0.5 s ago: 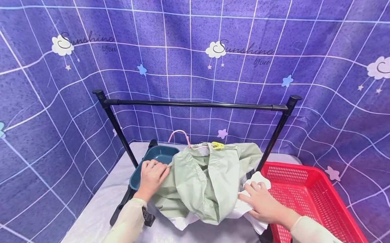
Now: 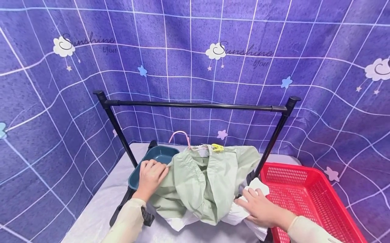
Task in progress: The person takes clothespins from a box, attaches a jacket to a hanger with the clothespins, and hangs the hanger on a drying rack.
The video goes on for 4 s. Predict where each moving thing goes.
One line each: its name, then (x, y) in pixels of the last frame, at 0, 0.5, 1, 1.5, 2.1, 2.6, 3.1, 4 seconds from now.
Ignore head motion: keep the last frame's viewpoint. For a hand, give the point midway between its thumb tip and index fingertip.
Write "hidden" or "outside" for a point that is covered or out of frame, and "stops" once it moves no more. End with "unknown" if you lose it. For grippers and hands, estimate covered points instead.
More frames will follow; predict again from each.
green and white jacket clipped to a pink hanger: (204, 182) (205, 183) (207, 185) (208, 185) (209, 185) (210, 185) (210, 186) (212, 188)
right hand: (235, 209) (232, 217) (234, 220) (238, 213) (245, 190) (248, 169) (240, 160) (242, 163)

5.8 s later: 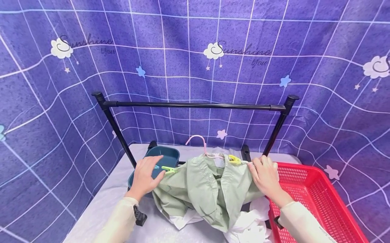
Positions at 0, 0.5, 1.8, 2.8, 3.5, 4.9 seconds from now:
green and white jacket clipped to a pink hanger: (213, 189) (214, 189) (221, 178) (226, 171) (229, 168) (231, 163)
left hand: (159, 163) (146, 159) (105, 146) (106, 139) (112, 134) (116, 132)
right hand: (247, 164) (249, 164) (258, 158) (265, 153) (269, 151) (272, 146)

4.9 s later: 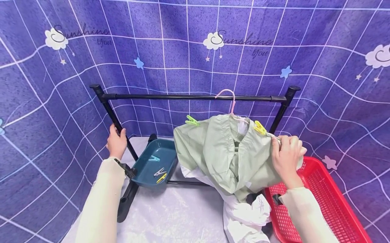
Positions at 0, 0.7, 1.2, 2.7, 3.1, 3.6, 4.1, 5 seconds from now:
green and white jacket clipped to a pink hanger: (231, 155) (231, 150) (229, 146) (224, 143) (225, 144) (225, 146) (224, 147) (222, 149)
right hand: (272, 138) (272, 134) (271, 131) (266, 136) (264, 138) (262, 142) (260, 146) (257, 150)

